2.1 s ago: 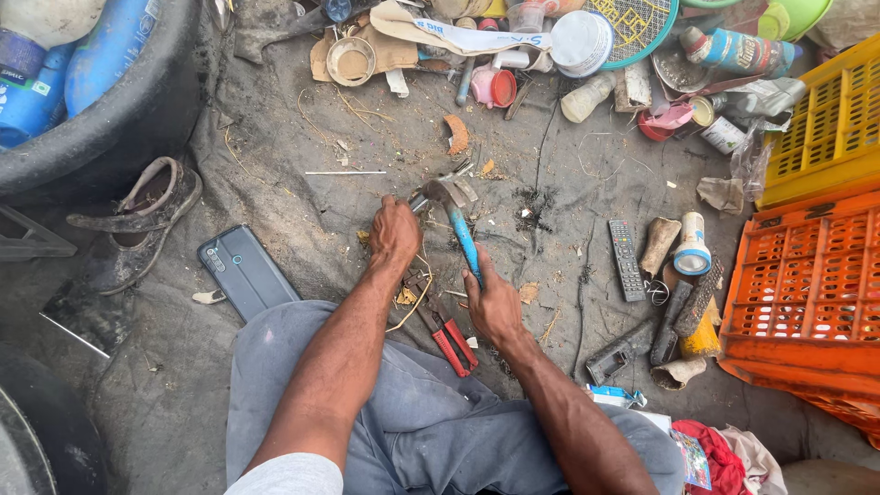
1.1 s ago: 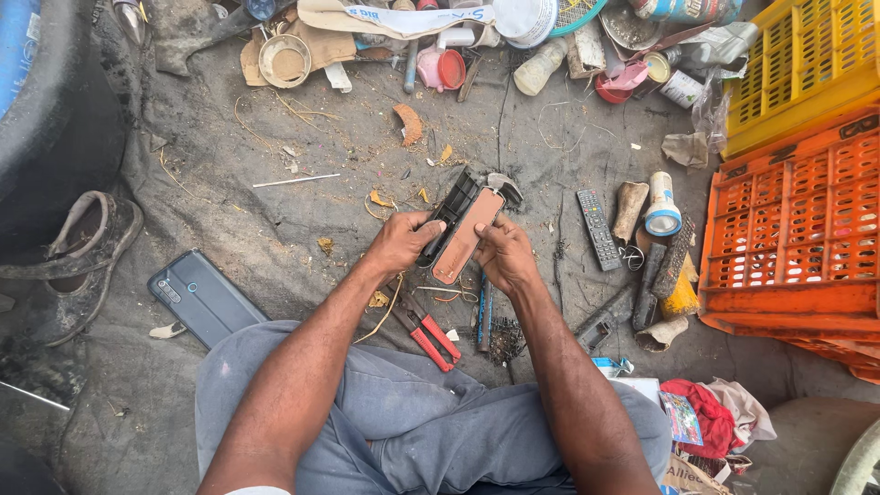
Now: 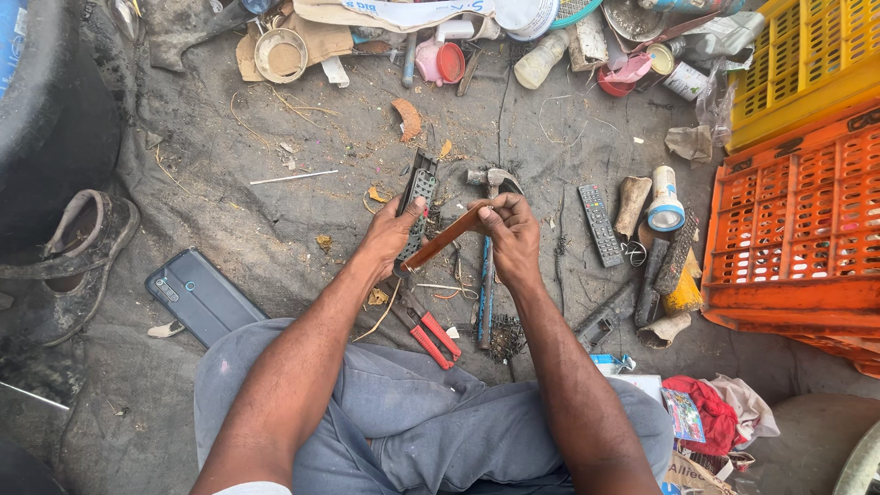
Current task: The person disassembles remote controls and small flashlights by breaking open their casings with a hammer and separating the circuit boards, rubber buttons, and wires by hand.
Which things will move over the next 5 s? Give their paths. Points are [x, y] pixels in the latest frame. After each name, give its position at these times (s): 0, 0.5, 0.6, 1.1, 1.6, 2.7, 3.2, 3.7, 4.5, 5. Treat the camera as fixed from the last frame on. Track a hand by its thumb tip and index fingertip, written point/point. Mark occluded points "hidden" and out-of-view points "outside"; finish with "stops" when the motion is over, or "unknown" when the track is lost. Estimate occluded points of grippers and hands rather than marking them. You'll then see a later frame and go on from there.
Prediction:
blue-handled claw hammer: [487, 254] [487, 254] [487, 254] [487, 254] [487, 254] [488, 231] [482, 160] [562, 141] [436, 175] [487, 193]
gray remote with colored buttons: [418, 206] [420, 211] [432, 215] [565, 239] hidden hidden hidden hidden hidden hidden
long brown circuit board: [444, 238] outside outside hidden hidden hidden hidden hidden hidden hidden
black remote control: [675, 253] [675, 253] [675, 253] [675, 253] [675, 253] [381, 170] [396, 182] [393, 176] [384, 162] [387, 166]
left hand: [426, 203]/[427, 196] [424, 197]/[426, 198] [438, 204]/[442, 206] [423, 176]/[430, 185] [424, 180]/[431, 193] [369, 220]/[359, 207] [368, 210]/[361, 215] stops
right hand: [480, 211]/[488, 205] [832, 203]/[811, 197] [673, 200]/[667, 194] [568, 239]/[571, 224] [698, 251]/[698, 242] [476, 262]/[499, 249] [472, 233]/[496, 199] [496, 233]/[533, 200] [445, 244]/[459, 205] [458, 261]/[483, 225]

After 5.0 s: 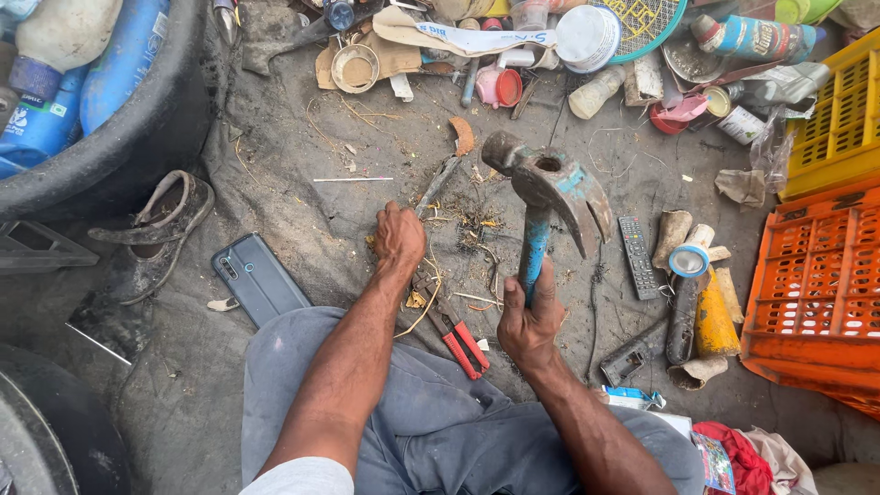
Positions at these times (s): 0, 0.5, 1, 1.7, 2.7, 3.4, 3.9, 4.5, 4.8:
blue-handled claw hammer: [539, 213] [462, 225] [466, 224] [463, 224] [544, 252] [584, 266] stops
black remote control: [436, 186] [425, 196] [417, 203] [420, 202] [475, 174] [510, 239] [508, 236] [511, 235] [482, 208]
left hand: [410, 223]/[407, 233] [411, 225]/[407, 233] [408, 225]/[405, 233] [405, 224]/[404, 234] [446, 223]/[435, 217] [501, 261]/[502, 243] [492, 238]/[499, 239] [499, 247]/[498, 237] [479, 225]/[480, 224]
right hand: [503, 275]/[530, 243] [480, 263]/[496, 229] [483, 260]/[500, 225] [471, 278]/[483, 246] [509, 265]/[510, 269] [512, 255]/[511, 250] [510, 242]/[523, 232] [518, 236]/[512, 238] [545, 243]/[538, 237]

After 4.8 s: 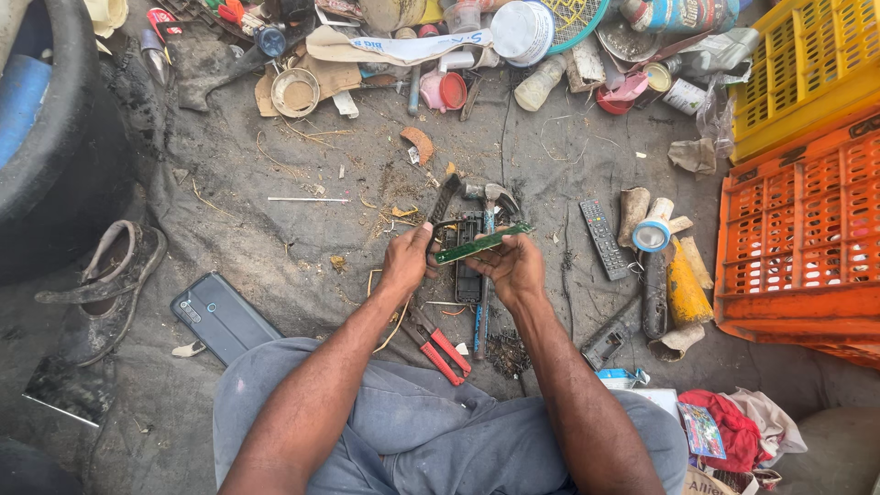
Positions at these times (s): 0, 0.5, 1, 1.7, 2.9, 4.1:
blue-handled claw hammer: [488, 261] [488, 261] [488, 261] [488, 261] [488, 261] [406, 228]
black remote control: [440, 210] [429, 221] [448, 232] [717, 282] hidden hidden
green circuit board: [481, 243] [542, 252] [525, 264] stops
black remote back cover: [469, 268] [469, 268] [500, 246] outside hidden hidden
rounded dark gray remote: [655, 296] [655, 296] [655, 296] hidden [471, 251] [392, 211]
left hand: [436, 230]/[439, 228] [426, 233]/[433, 232] [440, 239]/[441, 253] [435, 222]/[426, 235] [426, 269]/[441, 251] [368, 233]/[365, 227]
right hand: [505, 239]/[498, 233] [483, 249]/[507, 243] [471, 250]/[465, 240] [735, 308]/[698, 272] [488, 276]/[502, 243] [448, 259]/[468, 229]

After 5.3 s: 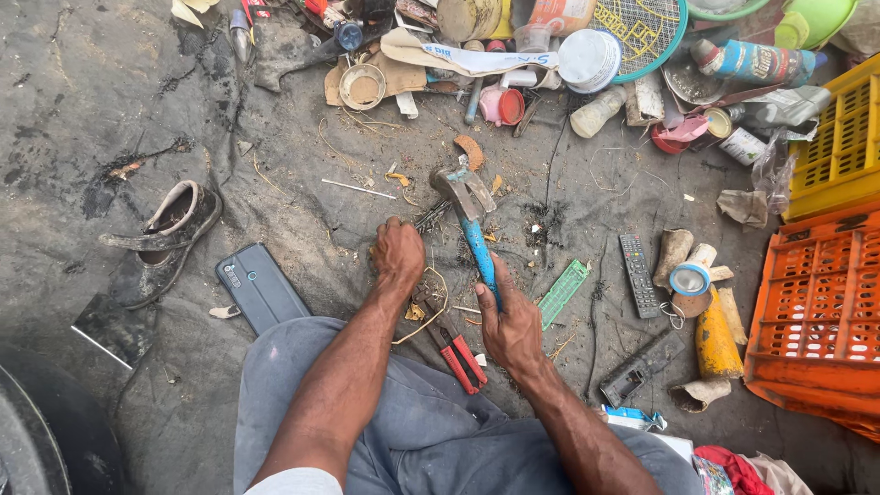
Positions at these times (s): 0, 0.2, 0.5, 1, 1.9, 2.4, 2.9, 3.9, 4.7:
blue-handled claw hammer: [473, 231] [454, 249] [515, 274] [542, 274] stops
rounded dark gray remote: [430, 217] [453, 204] [450, 203] [527, 249] [475, 260] [464, 265] [457, 266] [465, 263] [460, 254]
wide reddish-brown circuit board: hidden hidden hidden hidden hidden [491, 279] [476, 275] [511, 256] [485, 259]
left hand: [411, 234]/[409, 245] [412, 236]/[408, 248] [431, 237]/[420, 222] [506, 291]/[494, 260] [488, 255]/[481, 255] [463, 265]/[476, 258] [464, 227]/[475, 238] [470, 244]/[472, 246] [457, 212]/[466, 219]
right hand: [476, 292]/[488, 259] [468, 292]/[480, 262] [502, 278]/[502, 272] [521, 264]/[525, 252] [480, 288]/[478, 271] [500, 277]/[488, 256] [480, 280]/[497, 247] [515, 281]/[532, 249] [485, 266]/[489, 249]

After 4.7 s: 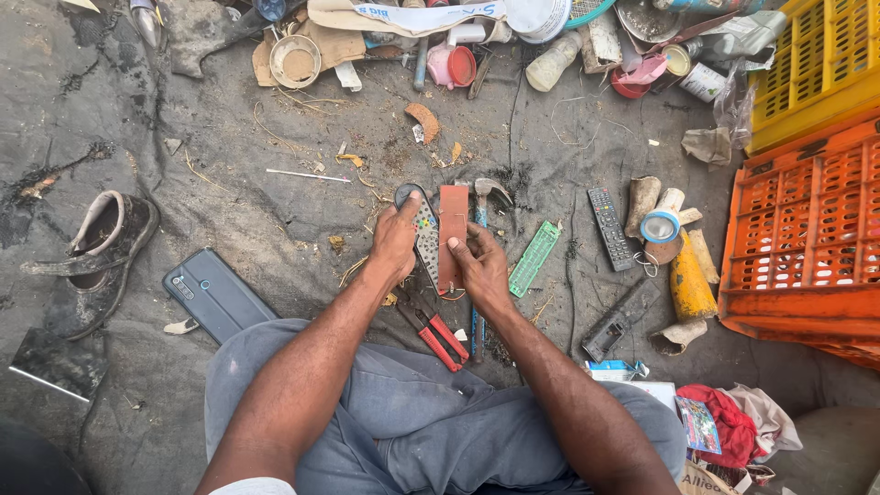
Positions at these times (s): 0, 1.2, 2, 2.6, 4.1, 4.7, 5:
blue-handled claw hammer: [480, 227] [480, 227] [480, 227] [480, 227] [480, 227] [489, 252] [488, 239]
green circuit board: [535, 258] [532, 273] outside hidden hidden hidden hidden
rounded dark gray remote: [424, 234] [455, 223] [433, 226] [455, 245] hidden hidden hidden
wide reddish-brown circuit board: [451, 237] [541, 234] outside hidden hidden hidden hidden
gray-backed remote with pale keypad: [620, 316] [620, 316] [620, 316] [620, 316] [622, 314] [408, 207] [417, 203]
left hand: [415, 191]/[426, 197] [462, 242]/[447, 224] [440, 216]/[435, 199] [460, 240]/[461, 217] [473, 249]/[466, 243] [392, 243]/[385, 229] [415, 236]/[393, 237]
right hand: [451, 244]/[454, 225] [528, 248]/[553, 246] outside [557, 244]/[583, 228] [620, 297]/[680, 267] [481, 281]/[500, 270] [484, 257]/[481, 262]

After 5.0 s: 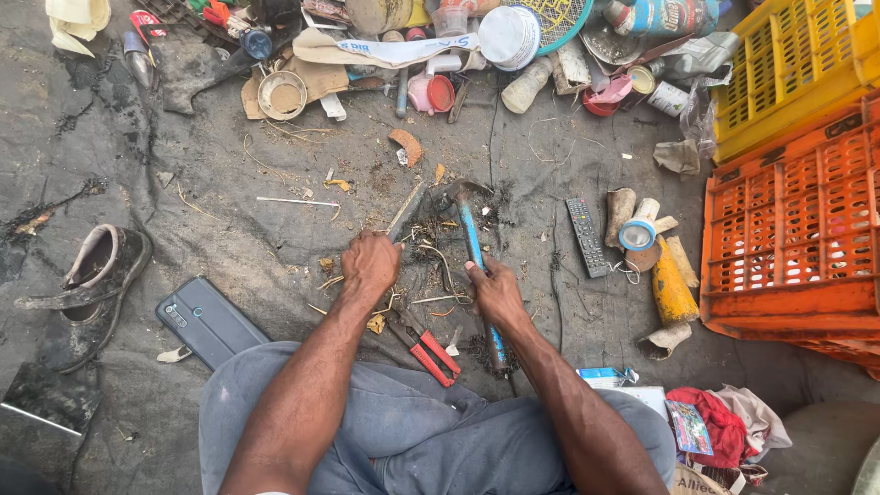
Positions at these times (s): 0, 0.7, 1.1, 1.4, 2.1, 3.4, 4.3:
blue-handled claw hammer: [473, 247] [530, 197] [480, 182] [445, 215] [440, 245] [480, 299] [480, 299]
gray-backed remote with pale keypad: [403, 216] [401, 211] [399, 209] [397, 211] [390, 209] [480, 241] [472, 243]
white remote faceplate: hidden hidden hidden hidden hidden [478, 240] [396, 251]
left hand: [402, 248]/[381, 250] [392, 242]/[378, 248] [393, 241]/[380, 254] [397, 244]/[380, 251] [389, 253]/[378, 261] [471, 287]/[448, 239] [464, 292]/[444, 242]
right hand: [470, 265]/[468, 270] [491, 272]/[512, 237] [468, 263]/[485, 230] [452, 273]/[465, 247] [451, 291]/[469, 257] [482, 251]/[482, 235] [464, 252]/[475, 228]

